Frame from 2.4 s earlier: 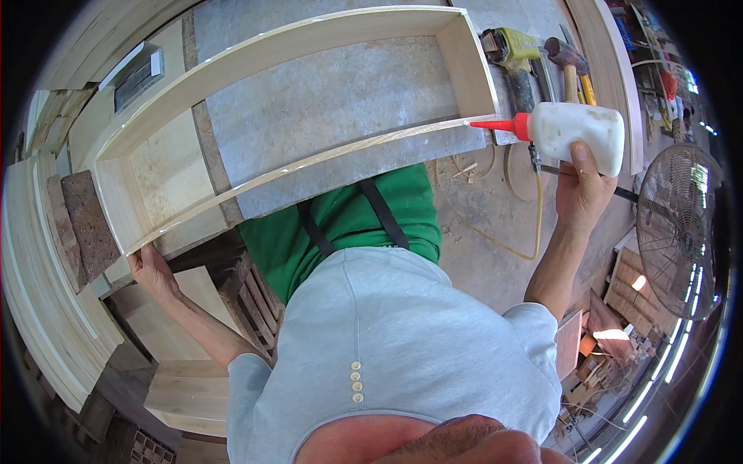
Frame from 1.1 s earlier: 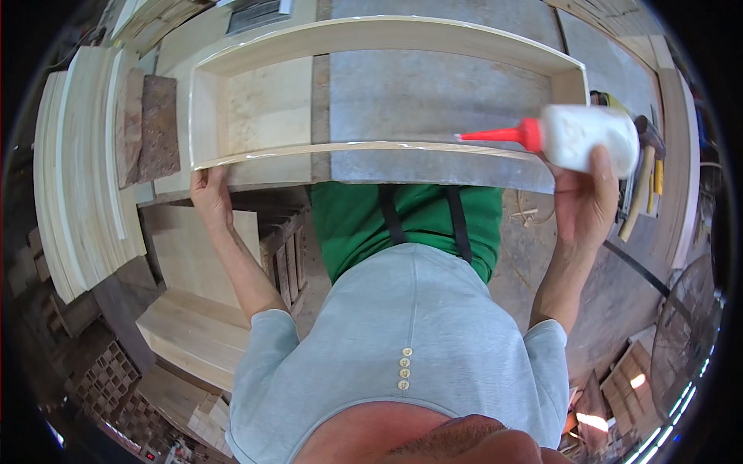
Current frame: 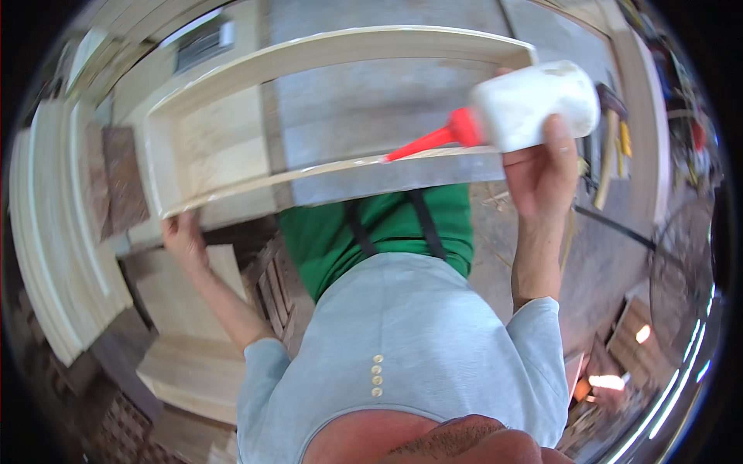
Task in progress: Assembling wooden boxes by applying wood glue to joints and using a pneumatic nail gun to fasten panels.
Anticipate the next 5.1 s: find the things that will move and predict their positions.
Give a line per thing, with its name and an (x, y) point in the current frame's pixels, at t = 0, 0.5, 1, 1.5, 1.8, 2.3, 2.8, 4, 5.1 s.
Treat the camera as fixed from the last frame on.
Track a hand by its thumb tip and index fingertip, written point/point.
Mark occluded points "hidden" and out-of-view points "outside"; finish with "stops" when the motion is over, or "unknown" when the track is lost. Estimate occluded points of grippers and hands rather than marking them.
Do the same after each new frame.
white glue bottle with red nozzle: (522, 109) (581, 41) (587, 49) stops
pinkish plywood panel: hidden hidden hidden hidden hidden outside (363, 69) (383, 101) (393, 89)
left hand: (186, 206)/(174, 195) (136, 227)/(124, 213) (181, 138)/(171, 109) (246, 84)/(244, 50) unknown
right hand: (558, 115)/(541, 78) (587, 55)/(591, 39) outside unknown

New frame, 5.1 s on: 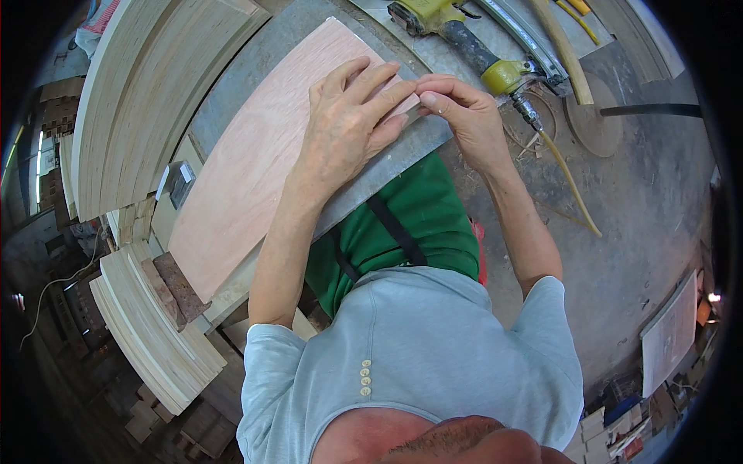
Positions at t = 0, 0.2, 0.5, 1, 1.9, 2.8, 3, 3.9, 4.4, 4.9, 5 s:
green pneumatic nail gun: (464, 41) (464, 41) (464, 41) (464, 41) (448, 25) (492, 136) (480, 135) (467, 122) (446, 121) stops
left hand: (400, 119)/(411, 86) (396, 118)/(408, 85) (394, 117)/(409, 86) (399, 114)/(409, 86) (410, 102)/(409, 91) (414, 97)/(418, 88) (413, 96)/(418, 86) (416, 100)/(421, 86) (413, 100)/(431, 61) (416, 102)/(424, 71) (419, 102)/(428, 67)
right hand: (428, 96)/(418, 86) (426, 96)/(418, 90) (428, 95)/(419, 91) (429, 99)/(422, 91) (462, 45)/(468, 24) (523, 133)/(538, 124) (503, 142)/(524, 130) (491, 129)/(515, 124) (485, 129)/(508, 123) (479, 126)/(503, 125) (481, 123)/(503, 122)

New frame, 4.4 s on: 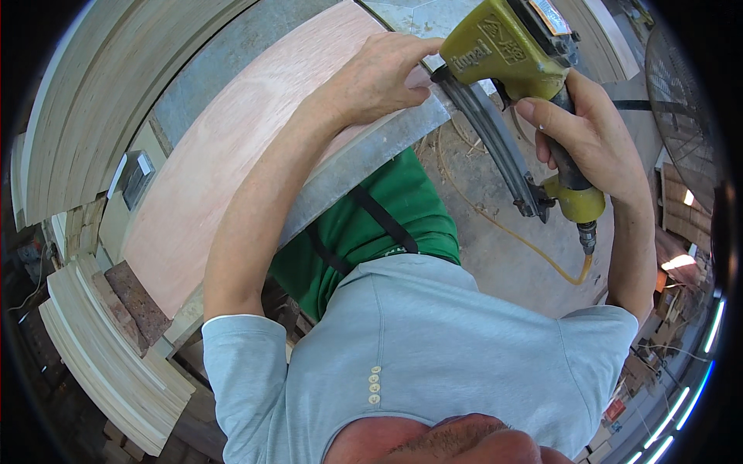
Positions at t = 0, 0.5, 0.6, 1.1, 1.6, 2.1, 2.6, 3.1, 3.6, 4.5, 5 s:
pinkish plywood panel: (255, 142) (255, 143) (250, 144) (224, 167) (224, 167) (224, 167) (202, 171) (194, 186) (236, 187) (180, 214) (210, 164)
green pneumatic nail gun: (525, 90) (519, 90) (517, 87) (510, 97) (230, 135) (156, 270) (178, 294) (160, 314) (147, 325) (147, 313) (194, 283)
left hand: (421, 85)/(441, 52) (425, 86)/(436, 59) (430, 86)/(443, 56) (179, 301)/(142, 297) (190, 308)/(151, 295) (121, 254)/(110, 239) (133, 239)/(129, 225) (133, 244)/(127, 232) (129, 254)/(125, 240) (126, 282)/(110, 263) (200, 280)/(170, 258)
right hand: (525, 105)/(530, 105) (515, 103)/(522, 107) (517, 101)/(523, 104) (518, 99)/(512, 89) (219, 148)/(243, 109) (152, 292)/(155, 259) (185, 319)/(190, 292) (167, 337)/(169, 311) (154, 348)/(154, 321) (151, 338)/(152, 308) (200, 314)/(206, 279)

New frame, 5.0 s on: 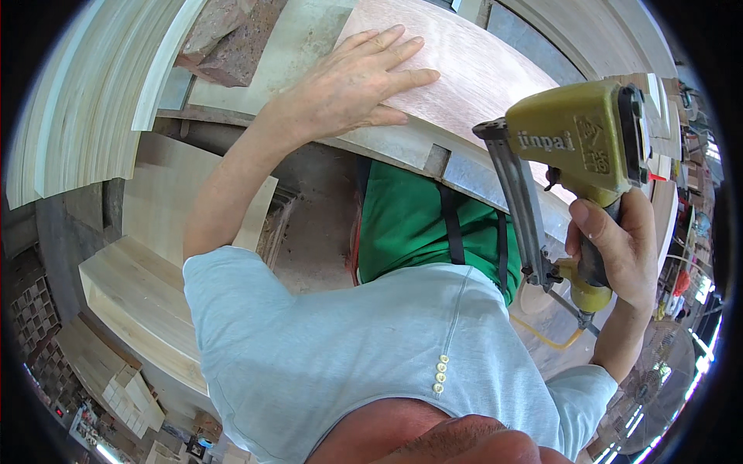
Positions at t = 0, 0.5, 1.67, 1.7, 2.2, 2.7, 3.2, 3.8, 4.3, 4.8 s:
pinkish plywood panel: (476, 79) (458, 68) (475, 93) (476, 93) (483, 101) (487, 108) (503, 121) (505, 119) (518, 126) (513, 126)
green pneumatic nail gun: (571, 180) (540, 153) (594, 213) (595, 213) (616, 249) (616, 249) (635, 278) (628, 270) (630, 293) (627, 273)
left hand: (397, 115)/(436, 72) (396, 114)/(435, 75) (390, 108)/(430, 76) (390, 108)/(430, 75) (384, 110)/(427, 73) (381, 113)/(422, 75) (375, 109)/(417, 72) (378, 111)/(416, 70) (386, 109)/(409, 55) (400, 100)/(405, 49)
right hand: (578, 208)/(579, 195) (539, 184)/(542, 171) (588, 234)/(587, 229) (588, 233)/(586, 229) (608, 258)/(607, 252) (606, 260)/(603, 260) (629, 284)/(625, 283) (620, 277)/(615, 278) (625, 294)/(621, 293) (622, 277)/(617, 278)

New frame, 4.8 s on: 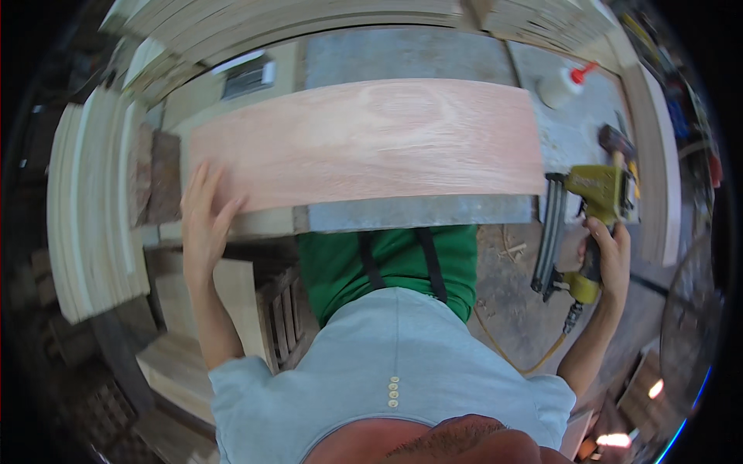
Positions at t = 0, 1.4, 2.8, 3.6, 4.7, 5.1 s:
rectangular wooden box frame: hidden hidden (227, 140) (410, 183) (498, 177) (498, 177)
pinkish plywood panel: (371, 139) (360, 141) (207, 127) (393, 127) stops
green pneumatic nail gun: (590, 218) (569, 176) stops
left hand: (235, 200)/(219, 166) (254, 236)/(242, 225) (136, 165)/(155, 122) (284, 100)/(300, 94) (460, 175)/(495, 126) (468, 170)/(502, 142)
right hand: (593, 223)/(591, 226) (550, 101)/(541, 95) (586, 157)/(559, 120) (538, 170)/(530, 152) (521, 173)/(518, 162) (518, 178)/(519, 164)

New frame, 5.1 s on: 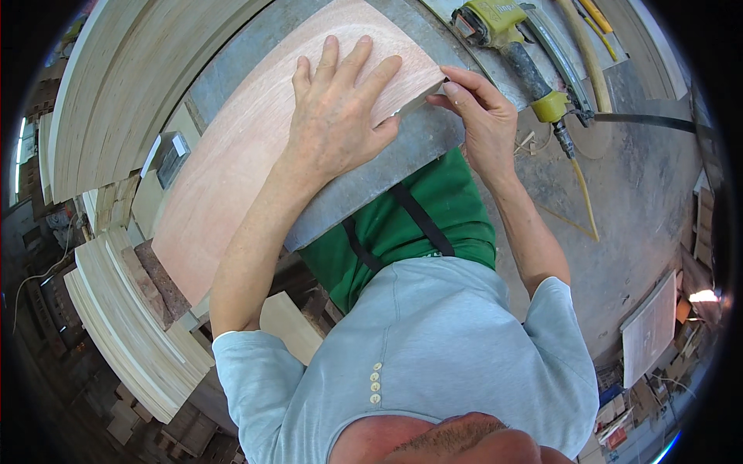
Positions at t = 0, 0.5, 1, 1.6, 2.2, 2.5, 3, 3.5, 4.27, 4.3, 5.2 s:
rectangular wooden box frame: (412, 104) (410, 103) (270, 226) (327, 173) (345, 152) (345, 152) (345, 152) hidden hidden hidden hidden
pinkish plywood panel: (273, 130) (267, 138) (241, 178) (286, 133) (292, 128) (274, 128) (276, 128) (264, 148) (270, 154) (270, 154) (261, 154)
green pneumatic nail gun: (518, 56) (518, 56) (518, 56) (518, 56) (518, 56) (518, 56) (518, 56) (509, 32) (534, 77) (534, 77) (520, 35)
left hand: (388, 114)/(401, 61) (391, 115)/(399, 59) (207, 288)/(195, 302) (195, 294)/(196, 295) (288, 187)/(233, 150) (426, 102)/(409, 24) (414, 96)/(408, 38) (420, 89)/(410, 31) (426, 85)/(414, 29) (426, 84)/(414, 29) (422, 84)/(397, 6)
right hand: (451, 86)/(443, 70) (447, 89)/(445, 75) (451, 82)/(454, 66) (438, 91)/(444, 75) (435, 90)/(442, 76) (434, 91)/(443, 77) (523, 46)/(527, 34) (512, 51)/(528, 20) (536, 97)/(544, 85) (535, 96)/(544, 85) (522, 43)/(530, 40)

